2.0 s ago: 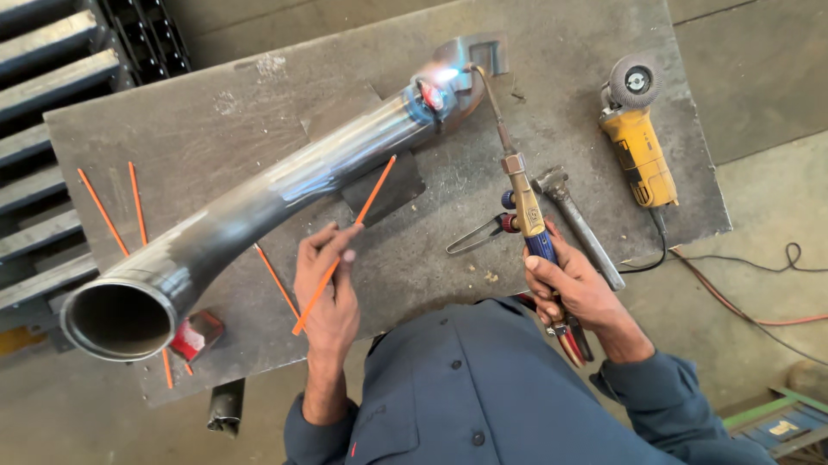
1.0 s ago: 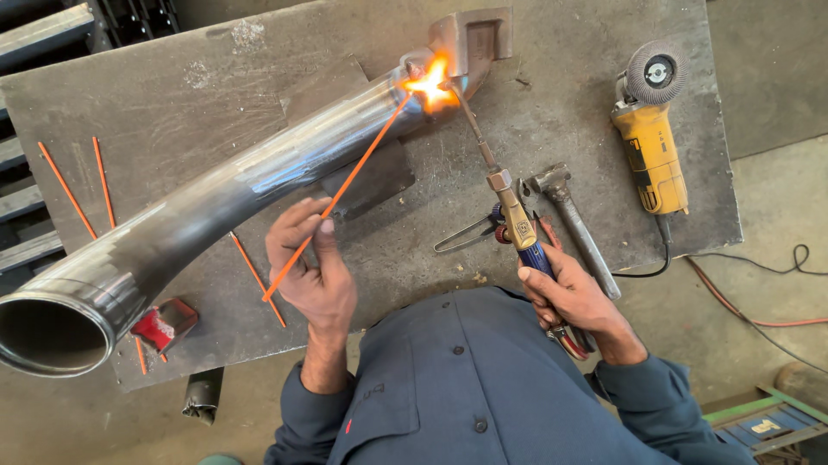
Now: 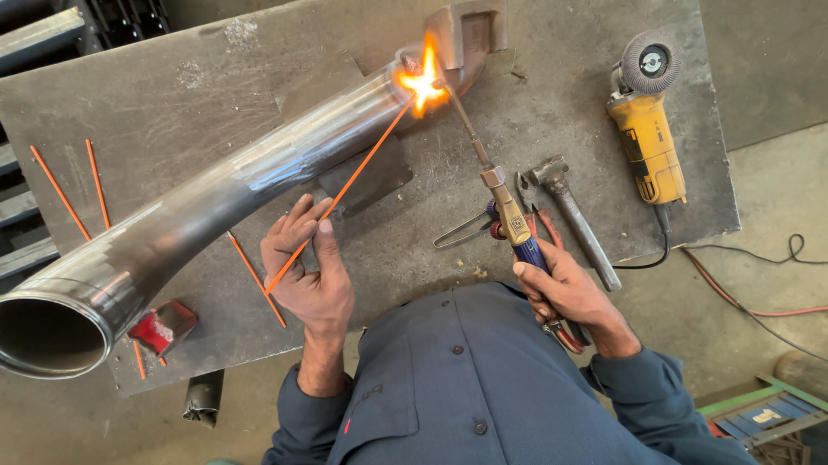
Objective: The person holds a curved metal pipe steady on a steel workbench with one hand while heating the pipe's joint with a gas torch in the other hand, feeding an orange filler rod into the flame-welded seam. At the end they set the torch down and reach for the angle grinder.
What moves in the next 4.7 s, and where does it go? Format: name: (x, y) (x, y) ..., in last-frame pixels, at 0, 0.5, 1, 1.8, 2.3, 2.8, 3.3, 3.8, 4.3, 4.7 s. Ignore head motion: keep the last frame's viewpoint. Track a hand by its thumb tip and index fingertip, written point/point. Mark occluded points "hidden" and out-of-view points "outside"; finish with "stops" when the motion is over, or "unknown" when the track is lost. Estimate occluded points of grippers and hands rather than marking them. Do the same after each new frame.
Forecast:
orange filler rod: (339, 196) (343, 199) (343, 192) (342, 195) (336, 185) (335, 175) (336, 176) (334, 180) (339, 171) (340, 169)
left hand: (325, 223)/(309, 226) (328, 223)/(313, 224) (326, 220)/(312, 222) (330, 216)/(317, 219) (317, 216)/(303, 220) (316, 205)/(304, 210) (319, 203)/(303, 203) (319, 201)/(305, 202) (322, 199)/(311, 201) (323, 195)/(314, 198)

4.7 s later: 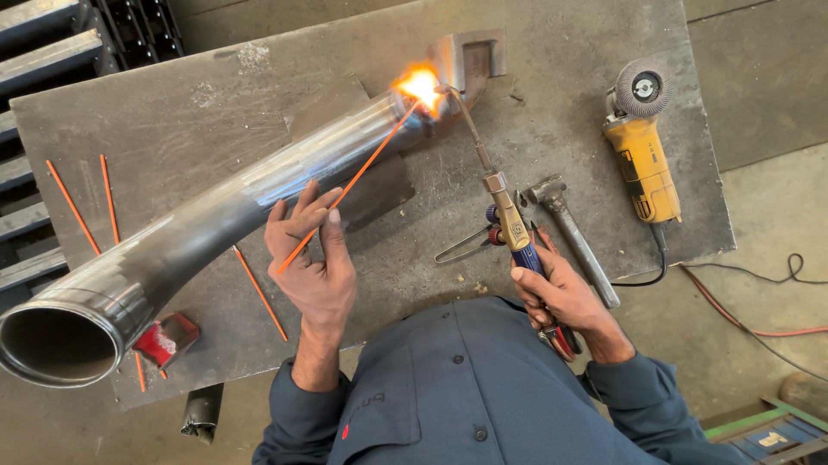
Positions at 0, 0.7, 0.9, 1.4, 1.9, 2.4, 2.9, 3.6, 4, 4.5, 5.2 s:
brass gas torch with blue handle: (510, 221) (509, 218) (508, 218) (509, 217) (505, 217) (505, 212) (503, 210) (510, 220) (511, 218) (512, 211) (497, 207)
orange filler rod: (348, 187) (349, 186) (349, 183) (344, 178) (344, 181) (346, 177) (344, 175) (348, 179) (351, 177) (345, 174) (336, 171)
left hand: (331, 212)/(323, 214) (336, 207)/(326, 211) (334, 205)/(327, 208) (326, 206)/(318, 208) (329, 201)/(321, 205) (331, 198)/(323, 201) (328, 200)/(318, 201) (333, 199)/(325, 204) (336, 198)/(328, 202) (330, 196)/(321, 200) (321, 194)/(312, 197)
right hand: (515, 275)/(519, 277) (514, 272)/(517, 274) (514, 272)/(517, 274) (514, 271)/(518, 273) (511, 272)/(516, 275) (511, 267)/(514, 268) (509, 265)/(512, 268) (515, 273)/(520, 277) (515, 272)/(520, 276) (515, 268)/(518, 270) (501, 260)/(507, 264)

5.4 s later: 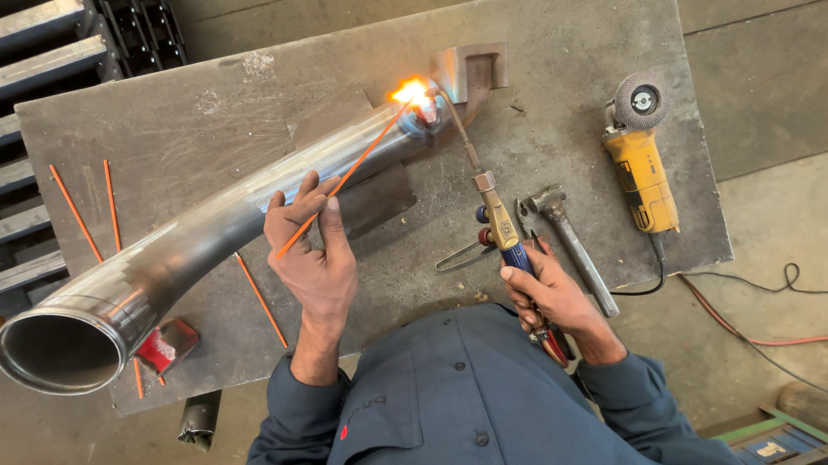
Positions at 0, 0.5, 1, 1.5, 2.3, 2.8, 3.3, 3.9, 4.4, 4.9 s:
brass gas torch with blue handle: (499, 220) (498, 218) (498, 218) (523, 216) (564, 247) (579, 317) (607, 371) (655, 291) (636, 209) (617, 208)
orange filler rod: (343, 180) (342, 181) (343, 178) (337, 207) (229, 316) stops
left hand: (329, 202)/(321, 204) (329, 200)/(321, 202) (330, 195)/(323, 197) (314, 243)/(308, 240) (225, 389)/(226, 342) (228, 371)/(222, 340) (304, 358)/(316, 334) (438, 330)/(448, 312) (465, 337)/(474, 313) (436, 338)/(444, 314)
right hand: (504, 272)/(510, 275) (503, 270)/(507, 274) (503, 268)/(508, 273) (525, 276)/(527, 280) (534, 293)/(534, 285) (534, 341)/(540, 335) (564, 385)/(578, 376) (646, 302)/(649, 307) (631, 222)/(655, 180) (653, 182)/(720, 141)

